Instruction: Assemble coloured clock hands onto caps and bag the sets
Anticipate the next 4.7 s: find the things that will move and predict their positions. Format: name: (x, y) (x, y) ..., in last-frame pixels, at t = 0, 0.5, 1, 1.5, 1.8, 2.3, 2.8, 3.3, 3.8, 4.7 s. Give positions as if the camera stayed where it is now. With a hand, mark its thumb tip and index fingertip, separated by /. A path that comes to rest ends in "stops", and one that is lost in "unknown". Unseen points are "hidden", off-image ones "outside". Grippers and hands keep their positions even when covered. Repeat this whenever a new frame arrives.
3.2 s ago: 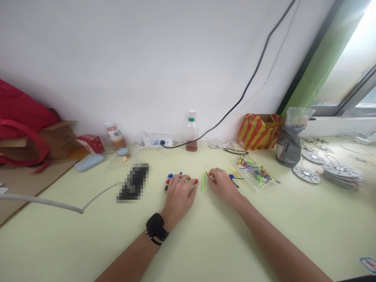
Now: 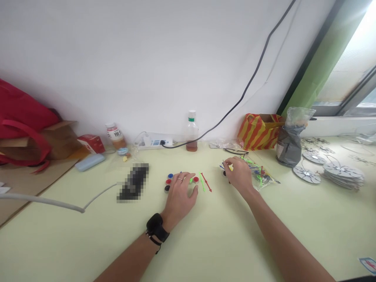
white clock hand: (228, 166) (230, 158) (197, 178) (198, 189) (200, 180) hidden hidden hidden hidden hidden
white cap: hidden (230, 159) (196, 178) (197, 185) (194, 190) (189, 190) (189, 185) (191, 184) hidden hidden
black clock hand: (224, 173) (224, 173) (224, 173) (224, 173) (224, 173) (224, 173) (224, 173) (221, 169) (199, 181) (216, 169)
black cap: (224, 174) (224, 174) (224, 174) (224, 174) (224, 174) (224, 174) (224, 174) (210, 178) (198, 182) (199, 192)
left hand: (195, 186)/(197, 176) (195, 181)/(197, 174) (197, 181)/(199, 175) (198, 189)/(202, 184) (196, 192)/(195, 192) (191, 192)/(193, 191) (192, 186)/(193, 183) (190, 182)/(196, 177) (196, 186)/(201, 181) (200, 195)/(201, 194)
right hand: (227, 164)/(225, 166) (228, 155)/(226, 158) (198, 175)/(200, 178) (199, 185)/(198, 183) (202, 183)/(200, 183) (212, 176)/(208, 178) (208, 178)/(204, 179) (225, 170)/(223, 173) (200, 185)/(199, 180) (217, 172)/(211, 171)

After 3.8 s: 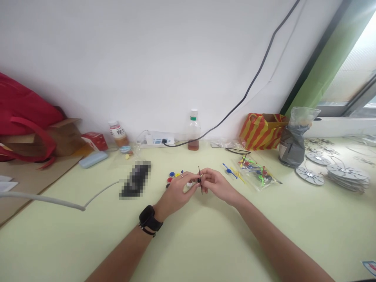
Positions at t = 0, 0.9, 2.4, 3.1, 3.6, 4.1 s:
black clock hand: (200, 179) (217, 168) (210, 177) (205, 182) stops
black cap: (199, 180) (201, 191) (196, 186) stops
blue clock hand: (230, 171) (230, 171) (230, 171) (230, 171) (224, 167) (203, 184)
blue cap: (229, 171) (229, 171) (229, 171) (229, 171) (227, 168) (201, 184)
left hand: (197, 185)/(202, 180) (201, 194)/(202, 193) (197, 188)/(202, 183) (194, 184)/(197, 181) (193, 180)/(196, 180) (200, 187)/(204, 187)
right hand: (201, 184)/(200, 179) (218, 171)/(212, 170) (216, 177)/(214, 180) (206, 182)/(203, 184) (228, 171)/(226, 172) (203, 186)/(203, 185)

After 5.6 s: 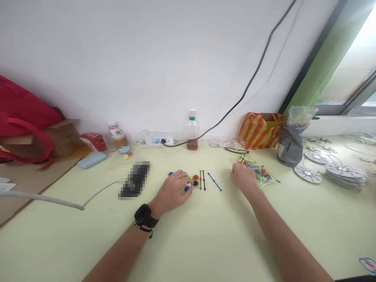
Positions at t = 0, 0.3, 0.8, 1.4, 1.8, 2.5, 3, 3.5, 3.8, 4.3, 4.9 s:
yellow clock hand: hidden (234, 186) (212, 178) (201, 173) (199, 180) (210, 168) (212, 175) (211, 177) hidden hidden hidden
yellow cap: hidden hidden (212, 175) (197, 173) (197, 179) (199, 192) (195, 191) stops
left hand: (191, 186)/(194, 187) (192, 184)/(194, 187) (197, 186)/(200, 178) (194, 178)/(197, 172) (198, 184)/(199, 179) (199, 195)/(199, 195) (197, 193)/(203, 185) (196, 190)/(202, 180) (196, 190)/(203, 179) (197, 191)/(204, 180) (192, 185)/(192, 172)
right hand: (235, 172)/(234, 173) (231, 176)/(232, 175) (213, 168)/(213, 169) (201, 174)/(203, 169) (200, 183)/(199, 182) (212, 173)/(205, 173) (212, 175)/(209, 176) (213, 178)/(211, 181) (212, 179)/(209, 182) (204, 183)/(201, 187) (199, 185)/(200, 172)

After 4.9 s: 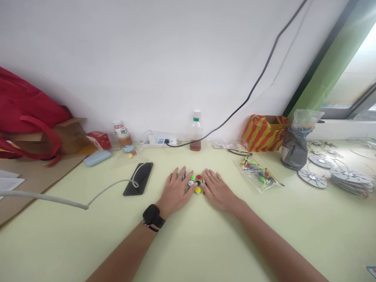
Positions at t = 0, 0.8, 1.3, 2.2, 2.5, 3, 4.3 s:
clear plastic bag: (251, 167) (251, 167) (247, 166) (225, 156) (239, 143) (236, 142) (231, 142)
yellow clock hand: hidden hidden hidden (220, 173) (220, 173) (220, 167) (213, 156)
yellow cap: hidden hidden hidden hidden hidden (218, 171) (211, 157)
left hand: (195, 185)/(194, 173) (192, 182)/(193, 170) (204, 163)/(205, 160) (221, 178)/(219, 163) (220, 180)/(220, 171) (220, 167)/(220, 168) (216, 162)/(213, 160)
right hand: (201, 185)/(203, 173) (200, 181)/(202, 166) (246, 162)/(244, 159) (233, 149)/(230, 145) (256, 141)/(251, 139) (247, 140)/(248, 138) (211, 158)/(210, 161)

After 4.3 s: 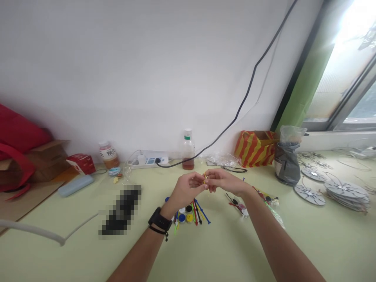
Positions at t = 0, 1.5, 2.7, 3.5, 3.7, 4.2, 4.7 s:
yellow clock hand: (206, 183) (219, 205) stops
yellow cap: (204, 182) (208, 202) stops
black clock hand: (234, 204) (234, 204) (209, 179) (220, 195) (222, 204) stops
black cap: (234, 202) (234, 202) (207, 176) (213, 202) stops
red clock hand: (237, 206) (237, 206) (237, 206) (237, 206) (237, 206) (238, 196) (209, 179)
red cap: (240, 206) (240, 206) (240, 206) (240, 206) (240, 206) (240, 197) (207, 180)
left hand: (211, 186)/(207, 183) (208, 221)/(210, 202) (209, 180)/(207, 176) (216, 206)/(216, 205) (212, 204)/(215, 203) (211, 199)/(213, 193) (218, 189)/(213, 184)
right hand: (205, 182)/(204, 184) (228, 194)/(226, 191) (210, 181)/(209, 178) (223, 198)/(218, 191) (231, 202)/(230, 195) (240, 199)/(240, 198) (207, 183)/(210, 185)

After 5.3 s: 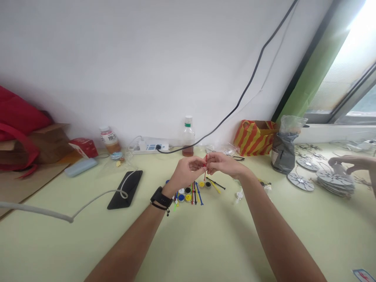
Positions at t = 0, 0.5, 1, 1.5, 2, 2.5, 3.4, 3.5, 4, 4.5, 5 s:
red clock hand: (206, 168) (219, 171) (217, 183) stops
red cap: (205, 166) (212, 190) (210, 190) (207, 190) stops
blue clock hand: hidden hidden (240, 168) (239, 170) (237, 172) (208, 163) (224, 182) stops
blue cap: hidden hidden hidden hidden hidden (206, 163) (210, 192) (210, 193) (210, 190) stops
white clock hand with cap: (239, 195) (239, 195) (239, 195) (239, 195) (239, 195) (239, 195) (239, 195) (239, 195) (239, 194) (236, 181) (215, 165)
left hand: (209, 169)/(208, 166) (213, 195)/(216, 194) (211, 197)/(211, 186) (208, 192)/(207, 186) (207, 185)/(207, 180) (211, 167)/(211, 161) (211, 196)/(216, 192) (209, 200)/(214, 187) (213, 194)/(214, 185) (206, 192)/(205, 182) (215, 170)/(213, 159)
right hand: (207, 169)/(206, 167) (221, 174)/(215, 171) (219, 185)/(216, 181) (230, 176)/(226, 174) (237, 173)/(234, 171) (209, 167)/(207, 165) (237, 184)/(232, 180) (243, 189)/(236, 184) (243, 198)/(238, 192) (240, 186)/(236, 184) (218, 167)/(216, 167)

